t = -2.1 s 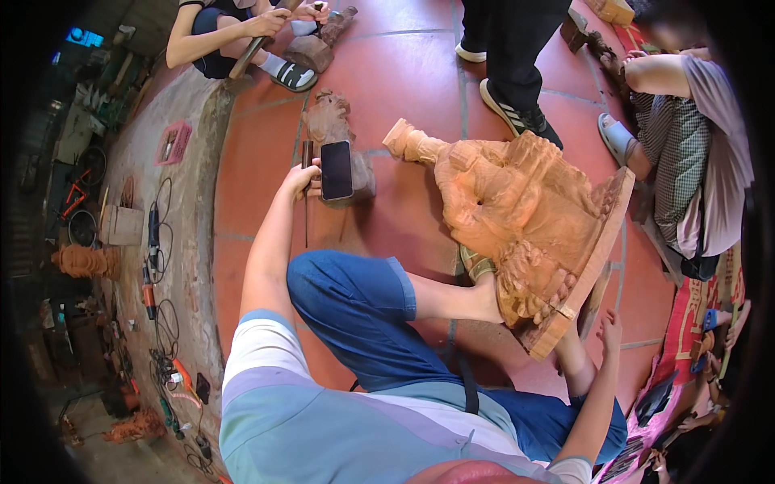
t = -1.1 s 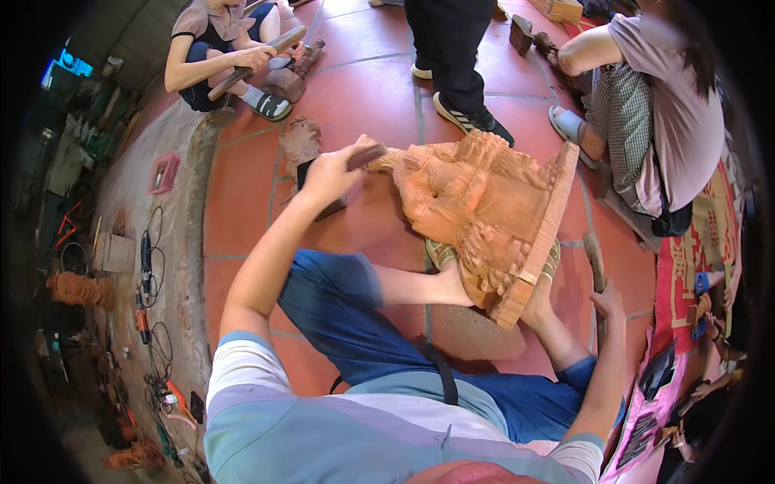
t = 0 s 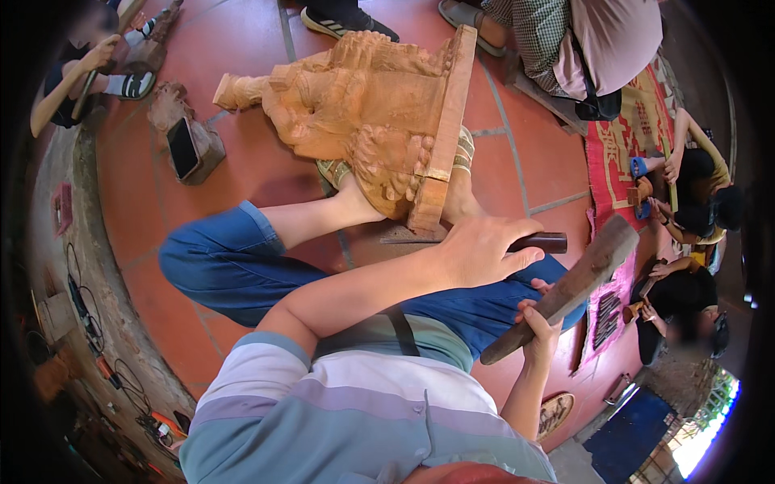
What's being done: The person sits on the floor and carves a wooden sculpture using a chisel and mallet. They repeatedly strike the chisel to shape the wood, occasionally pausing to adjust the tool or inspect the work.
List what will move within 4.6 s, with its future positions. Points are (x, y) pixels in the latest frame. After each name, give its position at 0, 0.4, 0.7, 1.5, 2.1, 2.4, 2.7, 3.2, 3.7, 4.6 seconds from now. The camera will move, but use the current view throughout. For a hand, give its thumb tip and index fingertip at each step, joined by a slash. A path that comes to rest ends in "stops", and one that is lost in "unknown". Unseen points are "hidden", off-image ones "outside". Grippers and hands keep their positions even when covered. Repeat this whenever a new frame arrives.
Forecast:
chisel with dark wooden handle: (475, 241) (483, 215) (491, 184) (497, 178) (497, 161) (490, 154) (498, 154) (307, 109) (487, 171) (508, 154)
wooden club mallet: (564, 294) (549, 292) (546, 282) (590, 272) (594, 259) (621, 254) (632, 254) (514, 268) (542, 261) (615, 236)
left hand: (537, 260)/(537, 233) (552, 262)/(567, 226) (566, 251)/(575, 209) (570, 233)/(556, 199) (578, 201)/(561, 171) (569, 190)/(548, 162) (573, 202)/(566, 159) (289, 69)/(297, 52) (517, 186)/(521, 154) (553, 182)/(518, 163)
right hand: (528, 307)/(548, 282) (510, 315)/(533, 288) (517, 301)/(531, 279) (551, 286)/(574, 270) (558, 272)/(581, 260) (578, 259)/(603, 245) (580, 263)/(609, 244) (496, 283)/(505, 268) (517, 279)/(529, 261) (575, 249)/(603, 234)

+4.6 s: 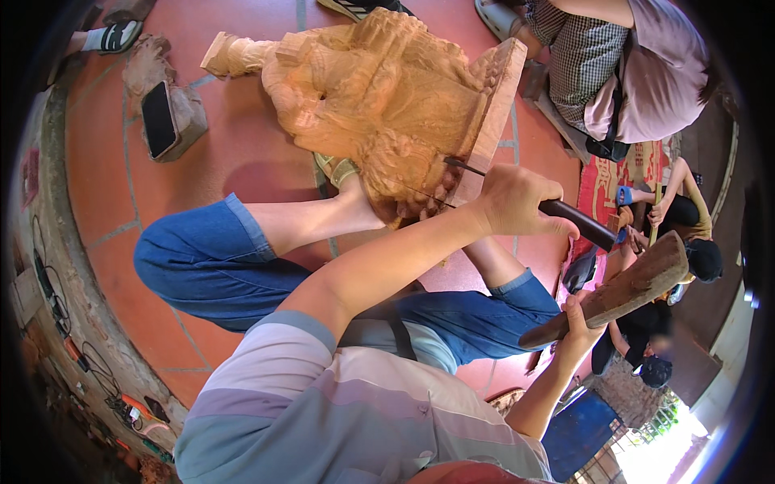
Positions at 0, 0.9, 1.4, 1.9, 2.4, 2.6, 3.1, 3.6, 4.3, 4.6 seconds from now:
chisel with dark wooden handle: (533, 197) (532, 198) (531, 197) (533, 190) (527, 181) (536, 201) (529, 191) (525, 180) (530, 215) (525, 211)
wooden club mallet: (609, 299) (597, 292) (602, 304) (622, 307) (596, 280) (606, 302) (617, 312) (634, 293) (614, 308) (623, 327)
left hand: (570, 239)/(539, 207) (574, 239)/(539, 208) (571, 237)/(539, 207) (571, 228)/(540, 197) (563, 213)/(535, 187) (572, 250)/(551, 212) (569, 231)/(538, 199) (564, 215)/(538, 186) (560, 259)/(541, 222) (558, 252)/(530, 217)
right hand: (569, 296)/(594, 284) (560, 297)/(583, 285) (568, 295)/(587, 286) (595, 291)/(607, 284) (563, 296)/(585, 276) (568, 300)/(588, 289) (580, 296)/(602, 289) (593, 291)/(610, 285) (572, 306)/(595, 296) (598, 310)/(622, 298)

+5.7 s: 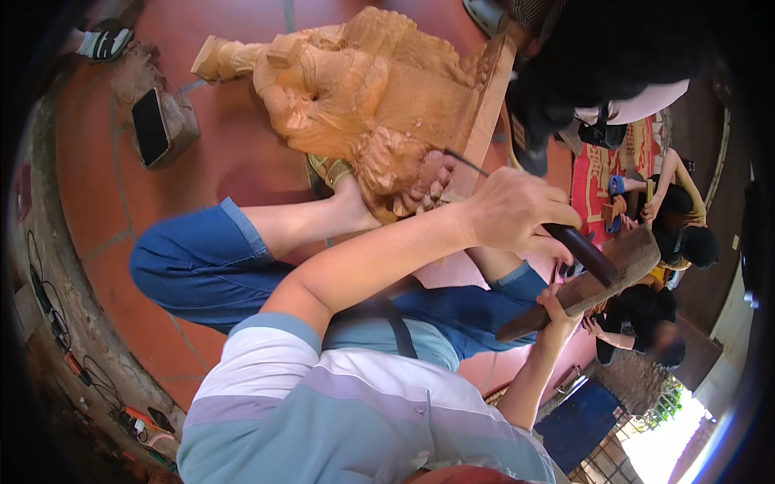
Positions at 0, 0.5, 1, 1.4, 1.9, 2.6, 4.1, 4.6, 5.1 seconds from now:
chisel with dark wooden handle: (536, 212) (530, 216) (529, 203) (521, 179) (534, 173) (529, 174) (521, 186) (529, 175) (524, 169)
wooden club mallet: (584, 290) (601, 305) (594, 302) (607, 285) (612, 272) (621, 268) (616, 270) (617, 269) (640, 273)
left hand: (561, 253)/(564, 226) (557, 262)/(551, 225) (564, 237)/(561, 207) (568, 203)/(552, 177) (582, 199)/(566, 174) (575, 202)/(562, 173) (563, 218)/(556, 186) (574, 202)/(560, 173) (563, 192)/(551, 163)
right hand: (543, 293)/(566, 281) (558, 300)/(584, 288) (551, 301)/(576, 289) (570, 284)/(591, 270) (576, 271)/(596, 257) (593, 265)/(606, 253) (578, 278)/(598, 263) (577, 273)/(596, 258) (594, 271)/(615, 252)

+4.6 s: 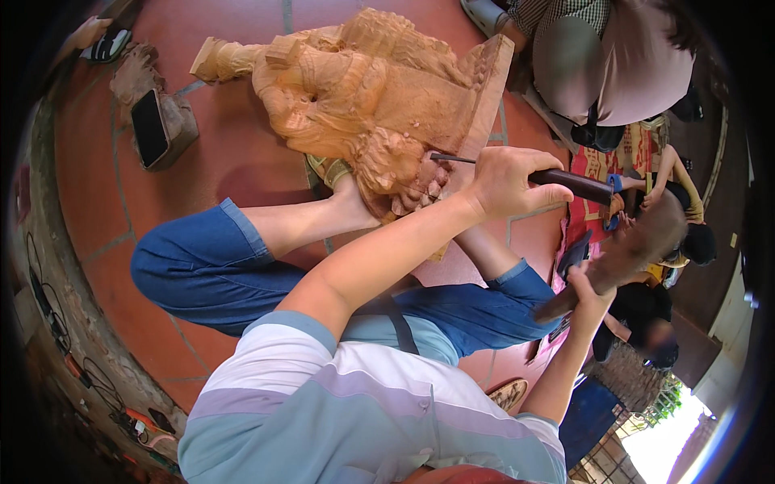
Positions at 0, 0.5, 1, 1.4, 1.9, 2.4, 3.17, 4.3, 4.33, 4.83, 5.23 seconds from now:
chisel with dark wooden handle: (524, 174) (519, 168) (518, 193) (515, 172) (528, 239) (522, 195) (519, 196) (512, 185) (512, 184) (523, 195) (521, 197)
wooden club mallet: (613, 266) (636, 270) (618, 275) (604, 255) (606, 277) (602, 285) (615, 286) (581, 279) (586, 278) (606, 289) (598, 286)
left hand: (569, 200)/(555, 172) (558, 190)/(546, 162) (554, 231)/(545, 197) (556, 204)/(541, 174) (565, 285)/(561, 253) (564, 225)/(552, 198) (559, 227)/(551, 196) (549, 212)/(543, 182) (549, 213)/(543, 183) (562, 228)/(555, 198) (560, 228)/(553, 200)
right hand: (573, 270)/(592, 255) (590, 268)/(611, 249) (574, 279)/(597, 265) (572, 270)/(594, 258) (565, 286)/(583, 270) (568, 286)/(586, 272) (578, 286)/(597, 274) (550, 292)/(569, 277) (553, 292)/(572, 278) (567, 290)/(588, 278) (559, 287)/(577, 276)

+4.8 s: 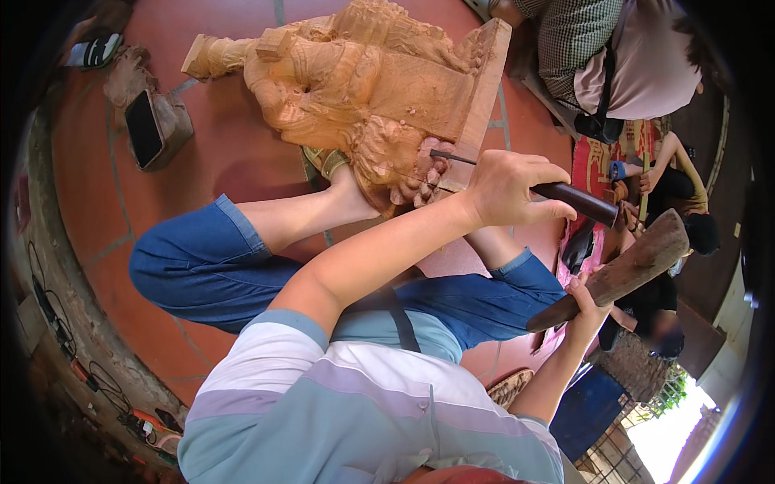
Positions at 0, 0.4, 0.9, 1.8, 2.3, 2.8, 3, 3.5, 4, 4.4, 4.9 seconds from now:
chisel with dark wooden handle: (527, 183) (524, 185) (520, 182) (523, 185) (516, 169) (530, 212) (515, 184) (518, 168) (522, 233) (521, 176) (526, 186)
wooden club mallet: (613, 280) (605, 277) (610, 274) (616, 284) (608, 256) (621, 272) (622, 276) (624, 267) (621, 267) (611, 276) (611, 273)
left hand: (568, 217)/(560, 185) (566, 217)/(558, 188) (558, 214)/(552, 181) (564, 221)/(562, 190) (550, 194)/(546, 163) (552, 242)/(565, 211) (550, 219)/(553, 185) (554, 197)/(549, 164) (556, 254)/(560, 222) (567, 204)/(560, 177) (566, 213)/(563, 186)
right hand: (573, 281)/(594, 269) (565, 277)/(583, 266) (570, 278)/(591, 266) (572, 281)/(596, 269) (580, 268)/(601, 256) (574, 279)/(596, 266) (579, 277)/(601, 266) (580, 264)/(605, 251) (572, 276)/(593, 263) (572, 279)/(594, 264) (574, 277)/(592, 257)

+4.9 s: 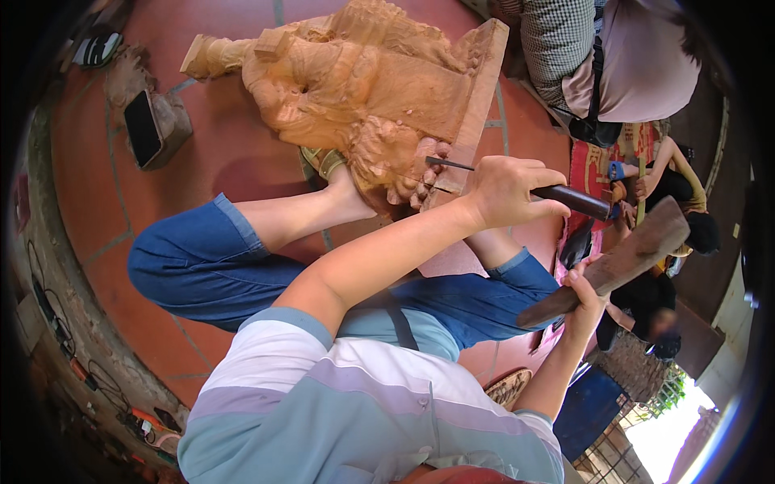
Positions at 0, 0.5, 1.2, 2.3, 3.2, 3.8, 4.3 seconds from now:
chisel with dark wooden handle: (522, 184) (518, 177) (514, 177) (504, 209) (514, 177) (508, 176) (516, 183)
wooden club mallet: (608, 271) (611, 269) (606, 268) (583, 274) (609, 270) (617, 280) (603, 272)
left hand: (562, 211)/(558, 184) (560, 203)/(554, 174) (559, 201)/(552, 173) (549, 241)/(548, 210) (556, 204)/(551, 175) (543, 202)/(540, 173) (559, 212)/(556, 182)
right hand: (571, 274)/(589, 255) (569, 270)/(588, 255) (575, 273)/(592, 257) (549, 287)/(568, 271) (564, 270)/(586, 256) (569, 274)/(592, 259) (562, 273)/(585, 260)

